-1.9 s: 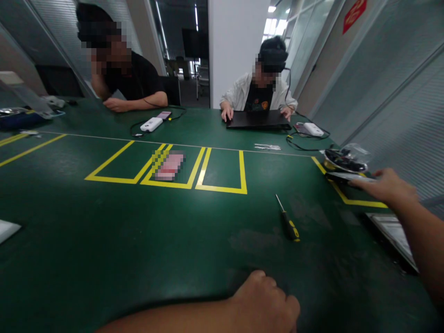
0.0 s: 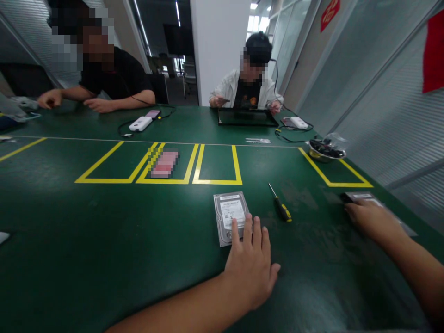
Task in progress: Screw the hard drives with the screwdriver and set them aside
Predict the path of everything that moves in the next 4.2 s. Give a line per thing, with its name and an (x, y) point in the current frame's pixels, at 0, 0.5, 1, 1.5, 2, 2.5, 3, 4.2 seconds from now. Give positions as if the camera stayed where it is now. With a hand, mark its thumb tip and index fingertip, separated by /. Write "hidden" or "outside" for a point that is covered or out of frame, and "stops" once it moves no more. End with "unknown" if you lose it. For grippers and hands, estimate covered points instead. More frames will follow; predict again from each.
silver hard drive with white label: (232, 216) (232, 218) (232, 222) (237, 232) (237, 232) (232, 225) stops
left hand: (283, 265)/(270, 228) (282, 267)/(269, 232) (280, 272)/(271, 240) (245, 213)/(244, 206) (229, 215)/(235, 212) (208, 200)/(210, 199) (212, 200)/(214, 200) (215, 197)/(217, 197)

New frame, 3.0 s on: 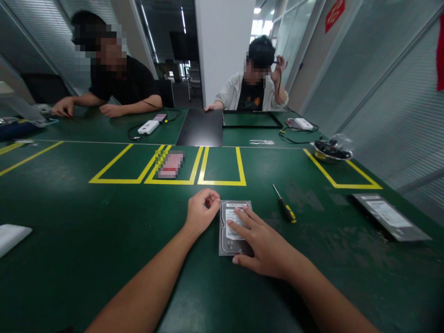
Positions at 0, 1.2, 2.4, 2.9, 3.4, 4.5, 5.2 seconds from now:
black and yellow screwdriver: (286, 206) (280, 197) (245, 199) (250, 205) (253, 212) (253, 216) (253, 216)
right hand: (237, 262)/(229, 221) (278, 203)/(279, 197) (246, 215)/(241, 210) (246, 215)/(241, 209) (248, 218)/(242, 208) (249, 221)/(242, 209) (249, 221)/(242, 210)

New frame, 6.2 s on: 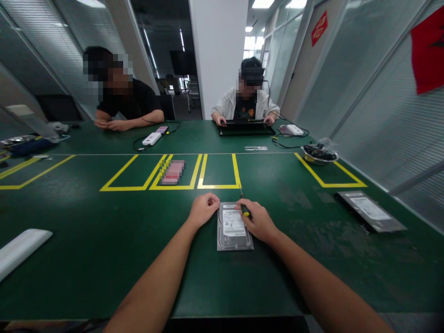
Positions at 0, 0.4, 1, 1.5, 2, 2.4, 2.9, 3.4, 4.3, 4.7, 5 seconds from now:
black and yellow screwdriver: (244, 208) (244, 208) (244, 208) (244, 208) (244, 208) (244, 208) (244, 208) (244, 209) (230, 183) stops
right hand: (243, 213)/(236, 205) (242, 213)/(237, 205) (243, 213)/(237, 205) (243, 214)/(236, 205) (243, 214)/(237, 204) (243, 214)/(236, 204) (244, 214)/(236, 204) (243, 212)/(236, 203) (229, 184)/(230, 170) stops

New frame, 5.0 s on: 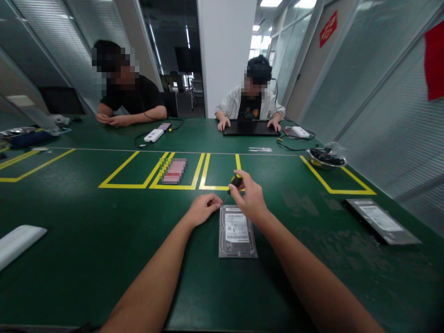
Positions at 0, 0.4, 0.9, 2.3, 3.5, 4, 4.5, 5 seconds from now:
black and yellow screwdriver: (234, 186) (234, 185) (234, 185) (226, 188) stops
left hand: (219, 205)/(221, 205) (220, 205)/(221, 205) (220, 205)/(221, 205) (231, 218)/(225, 208) (230, 217)/(227, 206) (225, 213)/(222, 206) (217, 207)/(219, 207) (217, 206)/(218, 207)
right hand: (232, 186)/(233, 172) (232, 185)/(233, 172) (231, 186)/(233, 173) (223, 184)/(222, 177) (222, 186)/(219, 179) (224, 184)/(221, 176) (227, 180)/(226, 176) (224, 182)/(223, 174)

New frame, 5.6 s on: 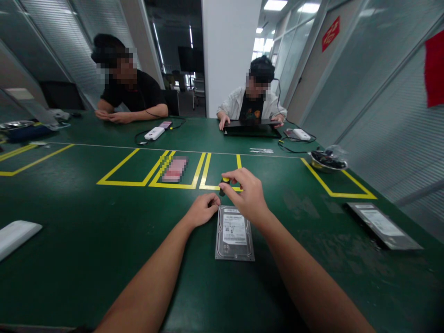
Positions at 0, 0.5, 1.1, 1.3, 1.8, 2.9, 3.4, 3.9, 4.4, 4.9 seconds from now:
left hand: (217, 206)/(218, 208) (217, 205)/(218, 207) (217, 205)/(218, 207) (217, 206)/(218, 207) (217, 206)/(218, 207) (226, 212)/(219, 207) stops

